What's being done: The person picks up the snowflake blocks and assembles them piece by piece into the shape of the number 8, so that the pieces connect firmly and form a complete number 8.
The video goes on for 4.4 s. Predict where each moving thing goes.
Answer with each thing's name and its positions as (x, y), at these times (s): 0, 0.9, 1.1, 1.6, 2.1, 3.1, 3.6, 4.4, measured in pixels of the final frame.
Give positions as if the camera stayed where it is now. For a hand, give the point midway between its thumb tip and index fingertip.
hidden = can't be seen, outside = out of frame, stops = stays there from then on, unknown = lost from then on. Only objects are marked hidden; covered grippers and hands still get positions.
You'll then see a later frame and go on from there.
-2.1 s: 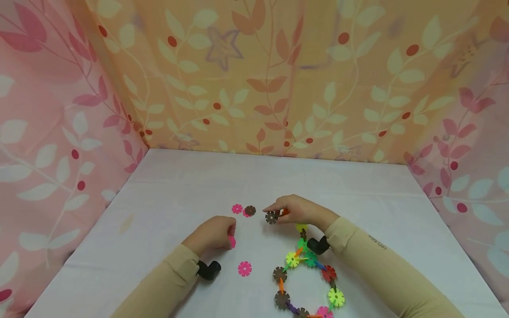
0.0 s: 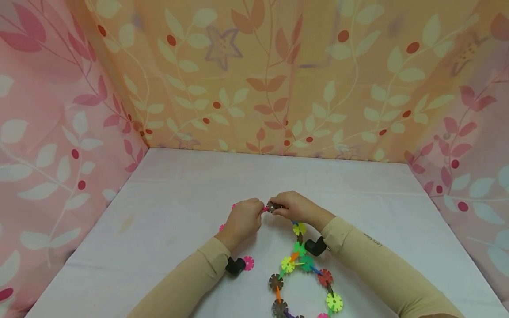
pink snowflake block: (264, 210) (261, 207) (261, 208) (264, 204) (278, 203) (287, 209) (285, 208) (282, 208)
pink snowflake block: (222, 228) (222, 228) (222, 228) (222, 228) (222, 228) (227, 229) (257, 212) (273, 208)
left hand: (261, 213) (261, 213) (262, 213) (264, 209) (275, 256) (223, 229) (255, 215) (271, 208)
right hand: (269, 212) (268, 213) (269, 213) (269, 210) (283, 205) (290, 213) (287, 211) (282, 212)

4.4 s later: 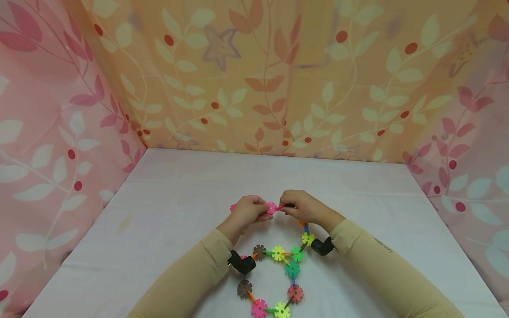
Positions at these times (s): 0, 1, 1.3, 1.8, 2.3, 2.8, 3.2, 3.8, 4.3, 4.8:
pink snowflake block: (243, 259) (243, 259) (242, 257) (240, 236) (264, 212) stops
left hand: (269, 208) (250, 236) (241, 263) (240, 240) (264, 217) stops
right hand: (280, 213) (280, 213) (281, 214) (276, 214) (274, 211) (272, 212) (273, 216) stops

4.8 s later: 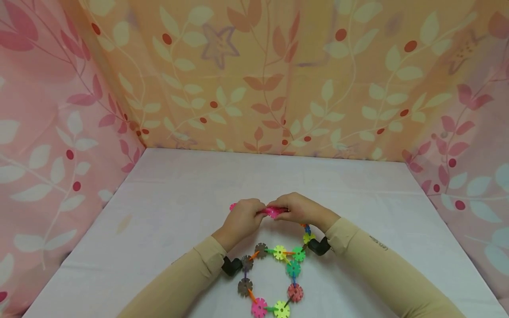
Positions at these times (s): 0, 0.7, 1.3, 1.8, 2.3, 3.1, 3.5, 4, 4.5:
multicolored snowflake block chain: (297, 260) (296, 259) (295, 258) (296, 261) (282, 265) stops
pink snowflake block: (273, 213) (276, 203) (277, 204) (291, 205) hidden hidden hidden hidden hidden
pink snowflake block: (265, 210) (268, 208) (271, 207) (286, 208) (289, 216) (287, 218) (288, 218) (287, 217) (288, 211)
pink snowflake block: (214, 242) (214, 242) (214, 242) (214, 242) (214, 242) (214, 245) (214, 245) (239, 213) (270, 204)
left hand: (266, 215) (265, 214) (267, 215) (258, 249) (231, 230) (210, 247) (210, 248) (238, 219) (270, 205)
right hand: (270, 216) (273, 207) (274, 209) (286, 211) (290, 220) (290, 222) (290, 222) (289, 222) (290, 216)

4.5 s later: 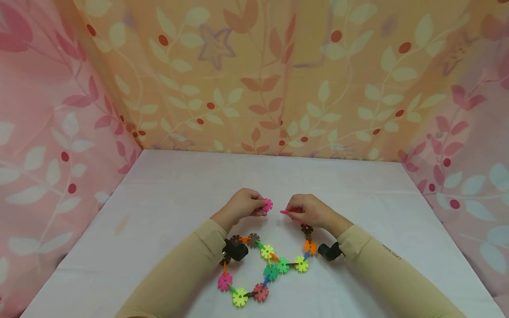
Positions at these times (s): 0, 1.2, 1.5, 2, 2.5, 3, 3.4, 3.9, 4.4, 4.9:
pink snowflake block: (267, 205) (275, 210) (277, 210) (278, 212) (278, 212) (279, 208) stops
pink snowflake block: (232, 209) (232, 209) (232, 209) (235, 209) (259, 204) (266, 207) (273, 205) stops
left hand: (267, 206) (274, 210) (251, 202) (232, 210) (257, 212) (263, 212) (268, 211) (272, 211) (270, 211) (272, 214)
right hand: (287, 217) (283, 214) (283, 212) (279, 215) (278, 214) (280, 210) stops

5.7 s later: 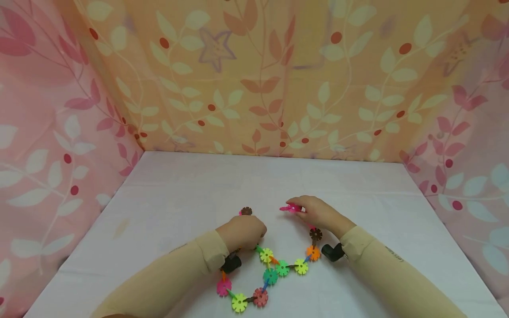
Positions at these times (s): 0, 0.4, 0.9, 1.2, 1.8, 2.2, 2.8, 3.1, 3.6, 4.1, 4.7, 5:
multicolored snowflake block chain: (279, 269) (269, 273) (268, 273) (269, 274) (271, 278) (271, 277) (271, 277) (271, 277) stops
pink snowflake block: (285, 208) (290, 213) (290, 217) (290, 218) (289, 216) (290, 215) (289, 214) (286, 215) hidden hidden hidden hidden
brown snowflake block: (247, 211) (247, 211) (247, 212) (248, 212) (278, 215) (280, 215) (281, 215) (277, 217) (281, 217) (282, 218) (284, 213) (284, 213)
pink snowflake block: (241, 214) (241, 214) (241, 214) (241, 214) (241, 214) (241, 214) (241, 214) (243, 212) (246, 210) (249, 211) (277, 217) (277, 216)
left hand: (256, 241) (250, 244) (243, 214) (244, 214) (275, 216) (277, 216) (279, 215) (267, 212) (243, 214) (247, 214) (273, 222) (275, 221)
right hand: (289, 210) (295, 218) (291, 221) (291, 222) (289, 219) (290, 218) (288, 218) (285, 218) (281, 221) (281, 221) stops

